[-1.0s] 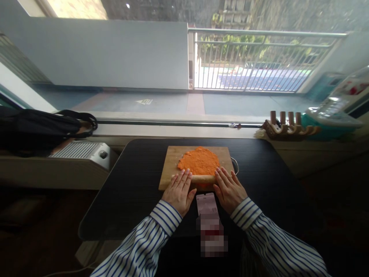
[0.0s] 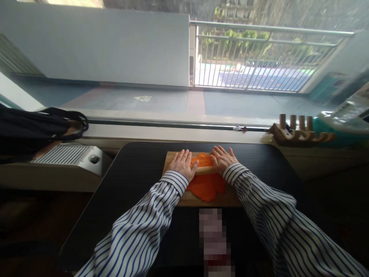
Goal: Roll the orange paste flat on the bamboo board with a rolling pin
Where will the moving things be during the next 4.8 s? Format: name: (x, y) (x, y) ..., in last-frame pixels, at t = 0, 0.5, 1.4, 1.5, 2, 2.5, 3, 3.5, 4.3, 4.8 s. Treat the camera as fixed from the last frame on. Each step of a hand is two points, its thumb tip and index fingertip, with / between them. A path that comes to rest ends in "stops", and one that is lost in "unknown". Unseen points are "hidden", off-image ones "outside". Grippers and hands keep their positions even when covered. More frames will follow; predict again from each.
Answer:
wooden rolling pin: (204, 170) (204, 170) (205, 184) (205, 184) (196, 181) (194, 175) (194, 166) (194, 176) (192, 164) (193, 164)
left hand: (197, 162)/(190, 152) (197, 163)/(190, 155) (197, 190)/(193, 175) (192, 189)/(194, 178) (183, 187)/(185, 177) (188, 176)/(182, 163) (186, 157)/(179, 151) (189, 176)/(183, 161) (184, 151)/(177, 144) (183, 152)/(178, 146)
right hand: (211, 156)/(211, 150) (210, 156)/(211, 150) (216, 187)/(216, 171) (217, 189)/(215, 175) (207, 184)/(204, 174) (202, 169)/(203, 157) (199, 151)/(199, 146) (203, 169)/(204, 157) (196, 145)/(195, 140) (196, 146)/(196, 143)

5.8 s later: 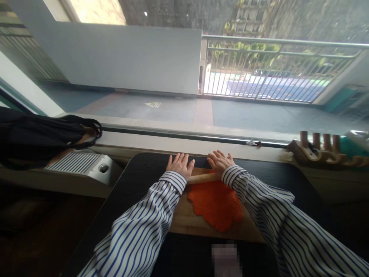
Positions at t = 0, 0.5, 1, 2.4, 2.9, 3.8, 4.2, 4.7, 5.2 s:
wooden rolling pin: (203, 178) (206, 188) (207, 204) (205, 188) (208, 202) (205, 186) (206, 190) (206, 197) (205, 186)
left hand: (193, 160)/(188, 154) (198, 181)/(189, 169) (201, 212)/(192, 189) (198, 182)/(189, 169) (200, 209)/(192, 187) (198, 180)/(189, 168) (199, 185)/(190, 172) (202, 202)/(192, 181) (200, 177)/(190, 165)
right hand: (208, 158)/(207, 154) (213, 179)/(214, 167) (221, 210)/(220, 188) (212, 179)/(212, 167) (219, 209)/(219, 188) (210, 177)/(211, 167) (212, 183)/(214, 169) (215, 199)/(217, 180) (210, 176)/(213, 164)

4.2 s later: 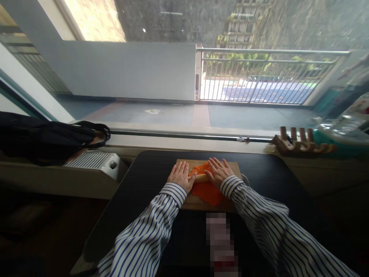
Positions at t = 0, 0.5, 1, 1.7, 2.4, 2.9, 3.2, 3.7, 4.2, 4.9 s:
wooden rolling pin: (201, 178) (201, 183) (200, 175) (200, 175) (198, 184) (193, 182) (192, 180) (190, 177) (193, 181) (190, 174)
left hand: (195, 174)/(187, 164) (197, 186)/(189, 171) (195, 167)/(187, 159) (195, 168)/(189, 160) (188, 190)/(187, 182) (186, 189)/(183, 179) (185, 183)/(180, 174) (182, 175)/(178, 169) (189, 185)/(182, 173) (182, 171)/(177, 165)
right hand: (206, 171)/(208, 161) (209, 183)/(210, 169) (204, 166)/(207, 158) (205, 166)/(206, 159) (212, 184)/(208, 178) (201, 173)/(199, 169) (197, 167)/(195, 162) (193, 162)/(192, 160) (198, 170)/(198, 161) unknown

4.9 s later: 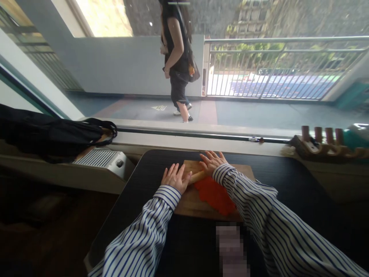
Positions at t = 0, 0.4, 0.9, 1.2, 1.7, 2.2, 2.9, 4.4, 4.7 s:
wooden rolling pin: (198, 176) (200, 180) (203, 186) (203, 184) (206, 180) (207, 175) (206, 175) (208, 168) (207, 170)
left hand: (190, 173)/(184, 165) (193, 180)/(187, 168) (194, 193)/(192, 180) (191, 189)/(194, 181) (199, 183)/(197, 172) (200, 168)/(195, 161) (199, 168)/(195, 160) (201, 154)/(196, 150) (200, 160)/(196, 155)

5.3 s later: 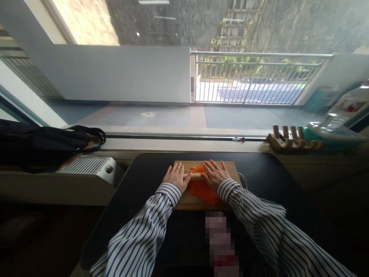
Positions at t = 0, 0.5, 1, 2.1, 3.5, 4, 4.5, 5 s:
wooden rolling pin: (197, 176) (196, 181) (196, 189) (206, 178) (207, 178) (206, 171) (205, 180) (206, 172)
left hand: (190, 174)/(183, 166) (190, 183)/(184, 172) (183, 193)/(185, 183) (200, 177)/(194, 166) (201, 177)/(195, 165) (199, 161)/(193, 155) (202, 180)/(194, 166) (199, 161)/(192, 156)

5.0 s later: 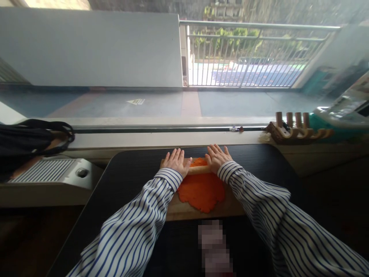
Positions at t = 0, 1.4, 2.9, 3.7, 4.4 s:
wooden rolling pin: (199, 170) (199, 176) (199, 172) (203, 196) (200, 177)
left hand: (190, 159)/(182, 151) (192, 168)/(185, 157) (194, 165)/(185, 156) (196, 212)/(188, 189) (194, 174)/(185, 162)
right hand: (206, 155)/(207, 148) (207, 170)/(209, 157) (206, 164)/(207, 154) (217, 211)/(216, 188) (207, 175)/(210, 161)

